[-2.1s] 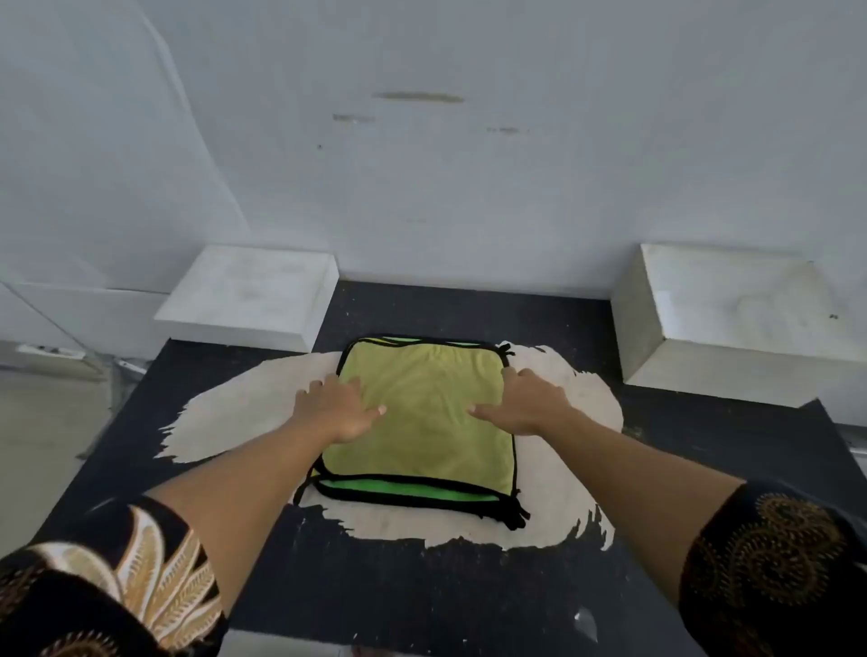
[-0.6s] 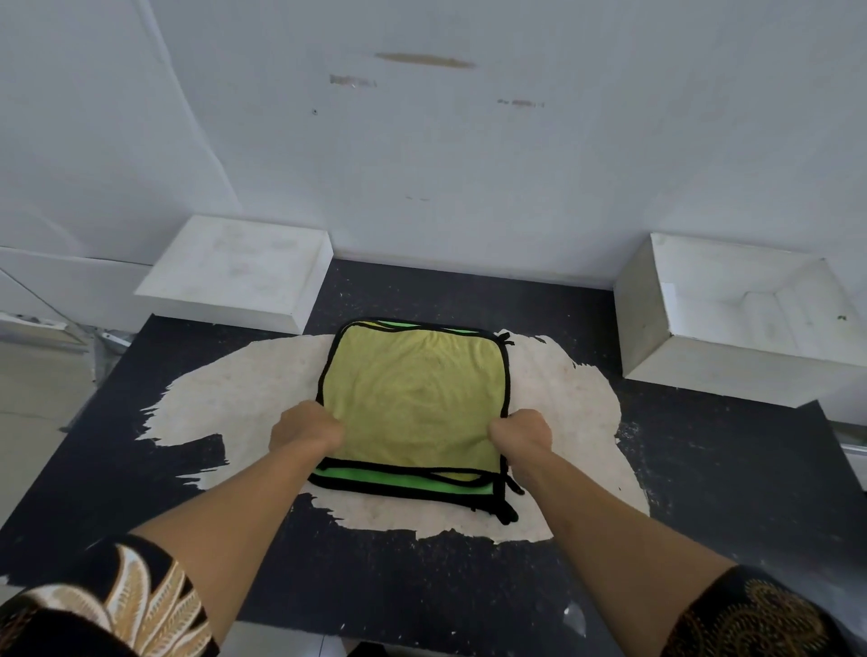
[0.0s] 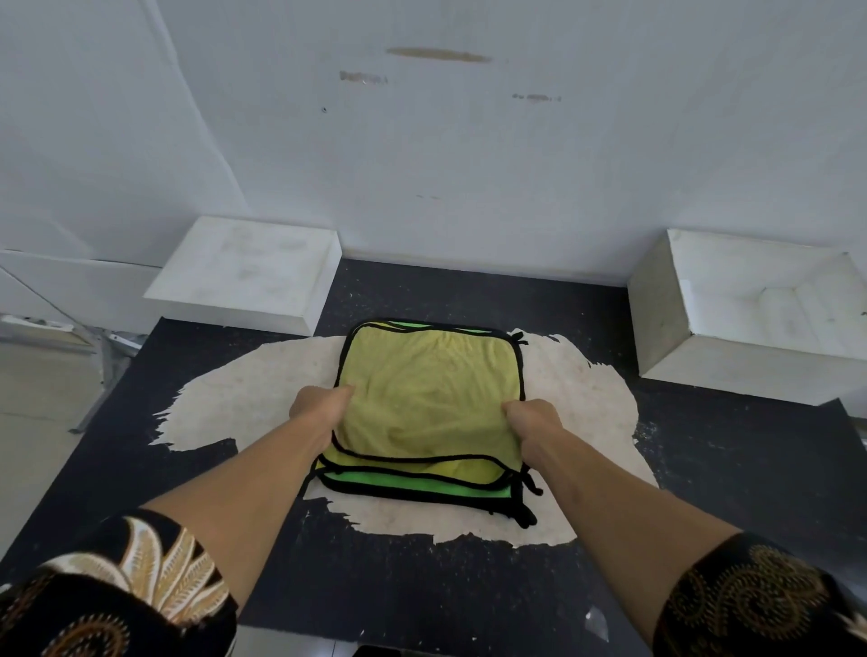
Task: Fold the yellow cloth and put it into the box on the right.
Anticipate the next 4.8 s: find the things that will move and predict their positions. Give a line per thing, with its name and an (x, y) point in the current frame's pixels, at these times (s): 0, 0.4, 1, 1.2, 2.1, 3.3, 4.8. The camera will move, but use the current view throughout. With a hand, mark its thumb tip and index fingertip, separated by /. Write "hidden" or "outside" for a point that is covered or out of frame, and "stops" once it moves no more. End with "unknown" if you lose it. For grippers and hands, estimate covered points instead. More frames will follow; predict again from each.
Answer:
pale yellow cloth with grey back: (428, 394) (430, 378) (532, 349) (596, 334) (636, 494) (612, 482) (647, 500)
left hand: (353, 385)/(335, 400) (340, 371)/(350, 370) (422, 308)/(439, 303) (502, 290)/(516, 281) (528, 499)/(521, 477) (530, 419)/(528, 391) (602, 515)/(600, 450)
right hand: (509, 411)/(507, 419) (524, 388)/(518, 391) (661, 349)/(651, 344) (738, 339)/(726, 333) (753, 543)/(750, 554) (684, 434)/(697, 423) (676, 493)/(695, 454)

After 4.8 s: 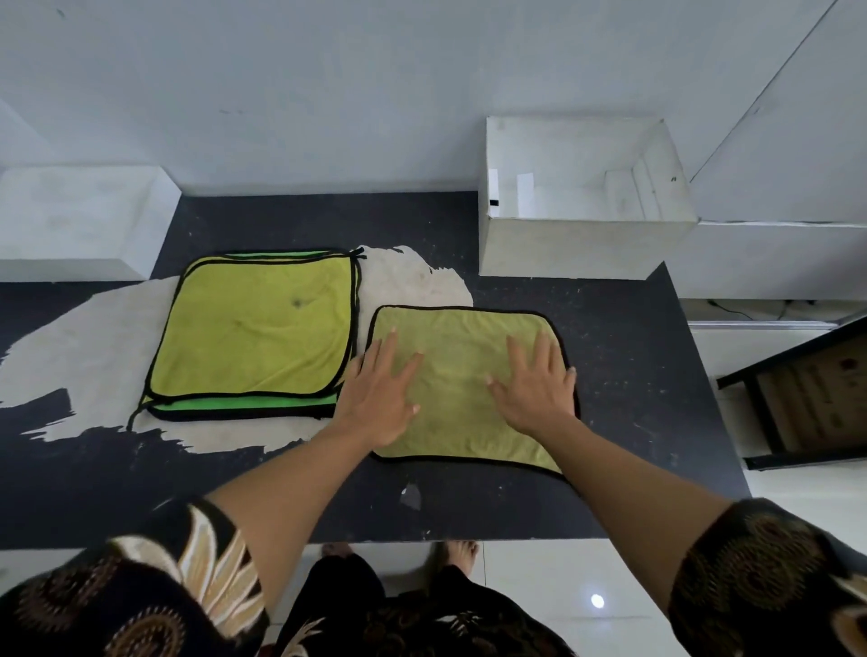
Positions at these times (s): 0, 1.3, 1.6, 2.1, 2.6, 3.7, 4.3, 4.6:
pale yellow cloth with grey back: (463, 383) (465, 375) (472, 372) (472, 354) (471, 384) (465, 357) (466, 346) (466, 343)
left hand: (421, 403)/(419, 345) (501, 430)/(492, 371) (515, 422)/(502, 349) (544, 348)/(535, 329) (394, 464)/(386, 435) (370, 347)/(373, 344) (394, 337)/(367, 320) (386, 330)/(366, 305)
right hand: (489, 373)/(513, 336) (570, 401)/(603, 402) (580, 408)/(594, 410) (580, 429)/(577, 408) (583, 445)/(567, 425) (549, 354)/(554, 341) (549, 333)/(568, 315) (558, 337)/(574, 320)

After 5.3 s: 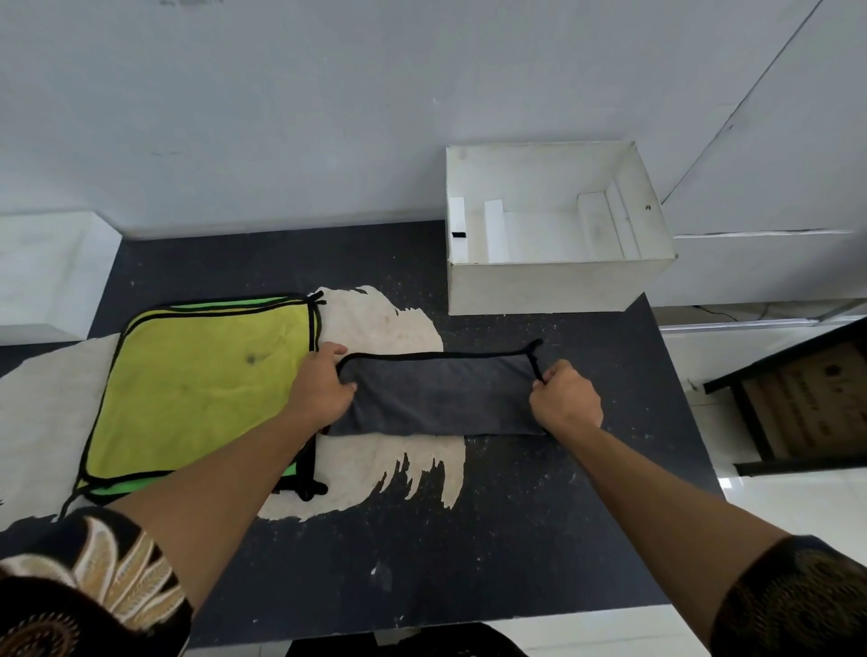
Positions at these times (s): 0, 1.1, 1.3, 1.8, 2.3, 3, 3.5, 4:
pale yellow cloth with grey back: (436, 394) (439, 399) (439, 398) (449, 393) (459, 423) (412, 390) (411, 398) (422, 417)
left hand: (353, 384)/(343, 353) (392, 445)/(374, 389) (397, 436)/(374, 390) (543, 400)/(524, 408) (505, 372)/(494, 366) (371, 373)/(363, 359) (387, 422)/(348, 399) (398, 443)/(369, 456)
right hand: (538, 379)/(548, 378) (517, 396)/(557, 377) (533, 404)/(571, 403) (567, 420)/(579, 426) (481, 403)/(475, 379) (403, 437)/(391, 425) (440, 420)/(463, 398) (474, 431)/(481, 424)

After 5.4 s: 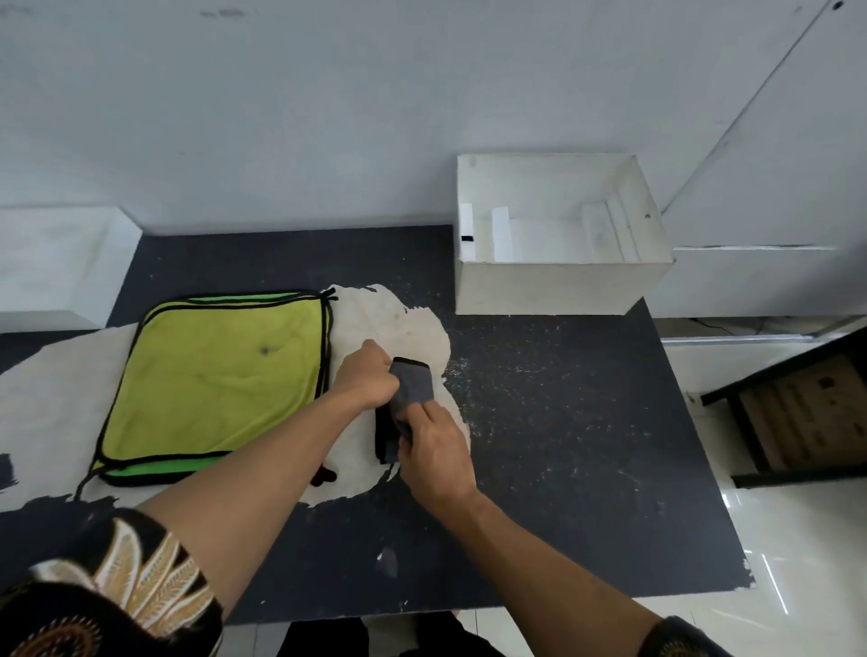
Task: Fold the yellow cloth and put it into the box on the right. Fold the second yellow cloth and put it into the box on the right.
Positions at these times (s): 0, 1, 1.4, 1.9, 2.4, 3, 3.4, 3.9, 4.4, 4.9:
pale yellow cloth with grey back: (409, 394) (402, 399) (404, 383) (473, 287) (557, 239) (580, 194) (572, 237) (554, 277) (560, 271) (570, 238)
left hand: (385, 382)/(383, 363) (392, 412)/(369, 405) (391, 383)/(385, 366) (454, 293)/(447, 295) (543, 226)/(531, 219) (578, 195)/(574, 186) (566, 243)/(571, 239) (556, 273)/(545, 270) (552, 259)/(555, 264) (477, 205)/(475, 180)
right hand: (413, 434)/(407, 425) (408, 425)/(425, 414) (403, 398)/(408, 396) (467, 300)/(472, 288) (561, 213)/(566, 214) (592, 177)/(598, 150) (583, 200)/(581, 189) (567, 241)/(560, 224) (572, 248)/(564, 251) (511, 214)/(514, 191)

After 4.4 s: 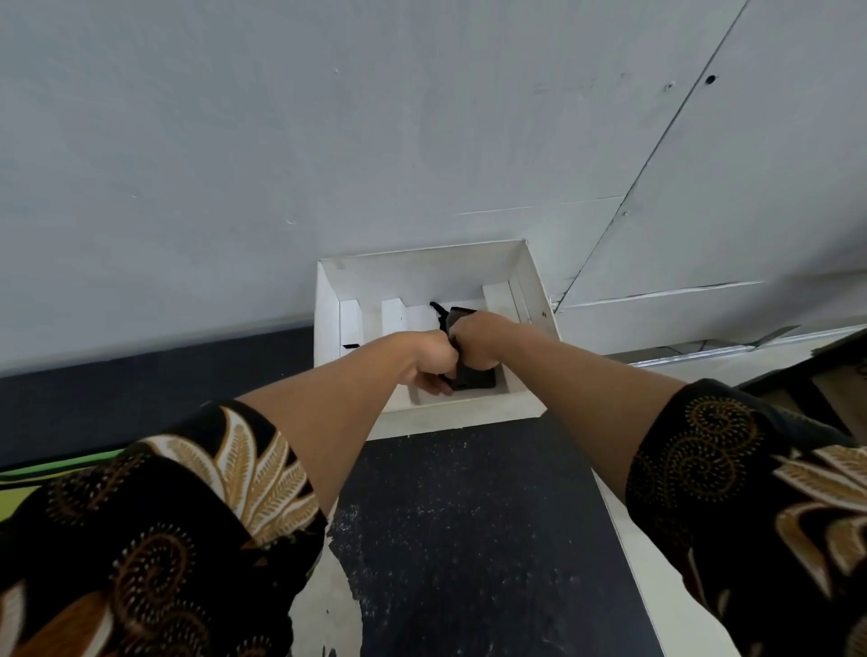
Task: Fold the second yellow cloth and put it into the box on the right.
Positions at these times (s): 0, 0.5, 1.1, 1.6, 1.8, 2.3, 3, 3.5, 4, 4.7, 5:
pale yellow cloth with grey back: (469, 363) (470, 328) stops
yellow cloth with small dark spot: (14, 503) (14, 503) (14, 503) (14, 503) (14, 503) (88, 562) (70, 570) (72, 569) (59, 554) (80, 533) (83, 481)
left hand: (446, 370)/(454, 369) (322, 350)/(324, 312) outside outside outside outside outside outside outside outside outside
right hand: (471, 349)/(466, 348) (375, 345)/(380, 311) (90, 584)/(113, 525) outside/(114, 615) (107, 653)/(134, 600) (137, 614)/(167, 582) (125, 641)/(165, 600) (124, 646)/(171, 606) (80, 621)/(84, 599) (133, 546)/(132, 552) (124, 479)/(135, 474)

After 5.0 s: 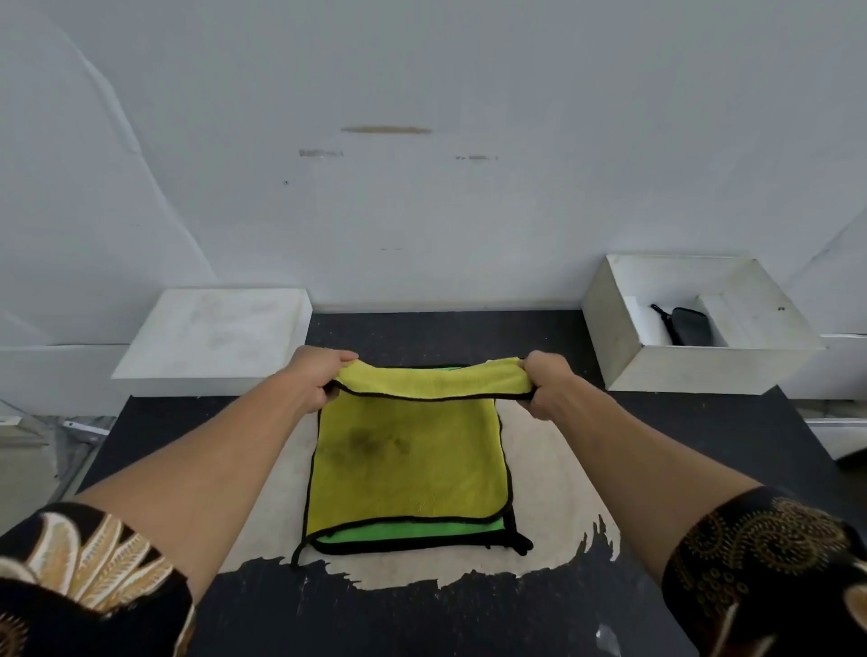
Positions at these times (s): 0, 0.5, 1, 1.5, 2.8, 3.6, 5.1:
yellow cloth with small dark spot: (431, 381) (526, 353) (587, 483) (585, 484) (601, 504) (598, 499) (600, 497)
left hand: (342, 366)/(357, 359) (454, 322)/(458, 304) (543, 506)/(534, 477) (535, 534)/(529, 499) (544, 445)/(528, 401) (592, 536)/(578, 485) (543, 603)/(560, 567)
right hand: (517, 363)/(517, 364) (626, 339)/(620, 330) (719, 519)/(716, 522) (732, 520)/(731, 505) (700, 437)/(703, 412) (676, 507)/(681, 465) (749, 593)/(734, 578)

